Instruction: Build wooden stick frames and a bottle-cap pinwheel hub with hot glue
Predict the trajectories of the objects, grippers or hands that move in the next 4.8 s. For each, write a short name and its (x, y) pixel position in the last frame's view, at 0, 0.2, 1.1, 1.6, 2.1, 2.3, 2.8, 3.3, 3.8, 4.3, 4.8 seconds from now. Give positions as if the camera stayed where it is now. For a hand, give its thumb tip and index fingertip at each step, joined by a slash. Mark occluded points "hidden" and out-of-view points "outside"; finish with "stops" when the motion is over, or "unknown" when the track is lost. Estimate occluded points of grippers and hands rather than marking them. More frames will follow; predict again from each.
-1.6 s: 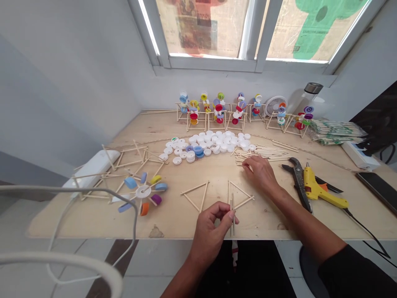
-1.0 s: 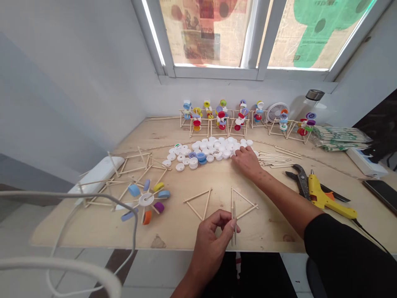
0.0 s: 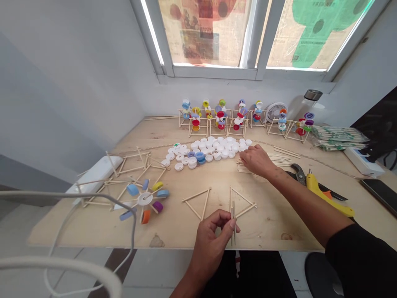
thin wooden stick: (234, 223) (234, 225) (245, 222) (247, 215) (246, 213) (246, 214) (246, 214) (243, 214) (240, 218) stops
thin wooden stick: (232, 225) (231, 226) (243, 220) (245, 213) (245, 212) (245, 212) (245, 213) (241, 213) (239, 217) stops
left hand: (236, 220)/(235, 228) (235, 222)/(234, 231) (248, 221)/(248, 227) (249, 220)/(249, 217) (246, 219)/(249, 215) (247, 220)/(251, 214) (244, 221)/(248, 215) (241, 220)/(248, 216) (236, 225)/(242, 224) (237, 224)/(244, 217) (235, 227)/(239, 221)
right hand: (243, 158)/(244, 161) (244, 159)/(245, 162) (245, 208)/(246, 217) (254, 203)/(244, 205) (249, 212)/(245, 205) (250, 213)/(246, 205) (255, 209)/(246, 207) (246, 212)/(245, 213) (243, 216)/(242, 222) (242, 215)/(240, 219) (241, 218)/(237, 217)

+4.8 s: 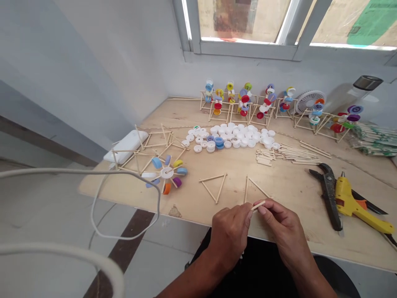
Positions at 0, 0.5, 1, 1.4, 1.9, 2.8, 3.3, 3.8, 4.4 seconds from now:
yellow hot glue gun: (351, 204) (351, 204) (351, 204) (351, 204) (347, 201) (367, 215) (286, 213) (282, 218) (278, 217)
thin wooden stick: (256, 208) (255, 208) (257, 209) (248, 192) (249, 189) stops
thin wooden stick: (254, 206) (254, 206) (256, 205) (247, 189) (248, 186) (245, 186) stops
left hand: (251, 215)/(255, 211) (251, 215)/(254, 212) (248, 211)/(255, 210) (245, 194)/(249, 191) (247, 192)/(250, 187) (244, 192)/(248, 185) (243, 189)/(245, 185) stops
right hand: (259, 208)/(253, 207) (259, 207)/(254, 207) (277, 203)/(273, 207) (270, 259)/(268, 261) (362, 217)/(362, 204) (334, 214)/(334, 204) (277, 217)/(275, 215) (276, 220)/(280, 229) (273, 217)/(277, 226)

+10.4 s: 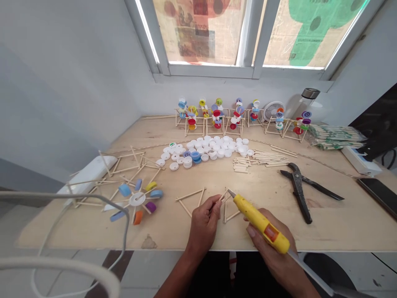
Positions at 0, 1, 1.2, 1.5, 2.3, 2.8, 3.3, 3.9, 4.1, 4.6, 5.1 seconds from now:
yellow hot glue gun: (260, 223) (319, 193) (317, 191) (313, 189) (315, 197) stops
wooden stick triangle: (232, 207) (232, 207) (232, 207) (232, 207) (232, 207) (238, 202) (241, 197) (240, 200) stops
thin wooden stick: (224, 199) (223, 200) (224, 200) (224, 200) (223, 201) (223, 201) (224, 200) (228, 207) (229, 208) (230, 211) (230, 215)
thin wooden stick: (222, 196) (221, 197) (222, 197) (222, 197) (221, 198) (221, 198) (223, 197) (227, 204) (228, 206) (230, 209) (230, 213)
left hand: (222, 204)/(224, 197) (222, 204)/(223, 197) (222, 204)/(224, 197) (222, 204)/(223, 196) (221, 204)/(225, 199) (221, 204)/(224, 198) (221, 204)/(224, 198) (225, 213)/(229, 209) (224, 214)/(228, 210) (226, 217)/(230, 214) (226, 220)/(230, 217)
right hand: (250, 227)/(250, 230) (323, 197)/(317, 190) (321, 195)/(315, 189) (320, 196)/(313, 188) (258, 212)/(252, 202) (256, 209)/(257, 210) (252, 196)/(253, 188) (247, 196)/(248, 188) stops

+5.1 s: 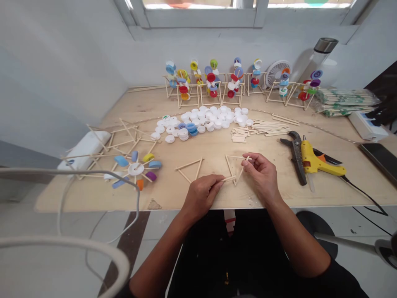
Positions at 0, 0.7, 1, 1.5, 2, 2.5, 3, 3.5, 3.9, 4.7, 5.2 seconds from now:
thin wooden stick: (227, 180) (227, 181) (227, 183) (227, 184) (223, 185) (220, 185) stops
thin wooden stick: (226, 178) (226, 180) (226, 181) (227, 182) (221, 166) (220, 159) stops
left hand: (223, 184)/(227, 182) (222, 185)/(227, 184) (222, 186)/(227, 184) (222, 187)/(228, 186) (217, 171)/(220, 170) (217, 162)/(219, 163) stops

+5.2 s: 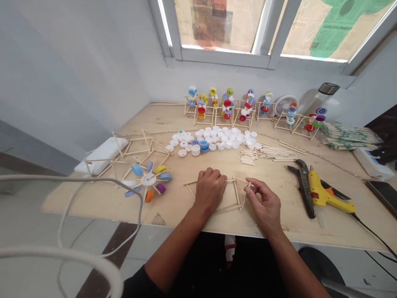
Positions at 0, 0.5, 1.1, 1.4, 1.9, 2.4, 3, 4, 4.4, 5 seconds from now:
thin wooden stick: (229, 180) (223, 181) stops
left hand: (226, 181)/(226, 183) (214, 184)/(218, 180) (195, 200)/(198, 191) (209, 215)/(210, 193) (210, 213)/(212, 187) (209, 210)/(212, 186) (210, 208)/(212, 186) (188, 197)/(196, 185) (186, 197)/(197, 192) (185, 196)/(192, 193)

